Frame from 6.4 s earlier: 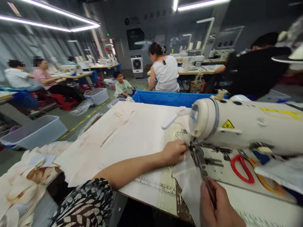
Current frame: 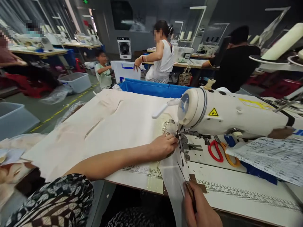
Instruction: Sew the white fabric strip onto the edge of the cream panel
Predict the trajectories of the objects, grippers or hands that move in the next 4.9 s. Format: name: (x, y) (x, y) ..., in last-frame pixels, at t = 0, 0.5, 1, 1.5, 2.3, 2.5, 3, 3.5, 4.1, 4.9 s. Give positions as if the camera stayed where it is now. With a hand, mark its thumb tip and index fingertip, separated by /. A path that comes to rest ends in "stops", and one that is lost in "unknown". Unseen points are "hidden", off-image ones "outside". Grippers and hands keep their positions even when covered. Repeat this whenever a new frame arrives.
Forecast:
sheer white fabric piece: (171, 173) (174, 176) (176, 174) (177, 172) (178, 167) (177, 165) (173, 158) (178, 157) (170, 134) (169, 129)
wooden-handled awl: (188, 187) (191, 186) (192, 183) (190, 175) (187, 168) (185, 165) (186, 164) (188, 171) (205, 181) (206, 180)
left hand: (175, 148)/(175, 146) (174, 150)/(178, 147) (171, 149)/(179, 146) (176, 153)/(180, 144) (177, 159)/(181, 150) (176, 155)/(181, 147) (171, 144)/(176, 140) (178, 160)/(178, 149) stops
right hand: (186, 193)/(183, 184) (192, 193)/(188, 182) (195, 187)/(189, 177) (194, 182)/(188, 173) (192, 173)/(184, 166) (190, 170)/(183, 163) (185, 164)/(180, 161) (189, 172)/(184, 168) (198, 178)/(194, 175) (199, 176)/(196, 172)

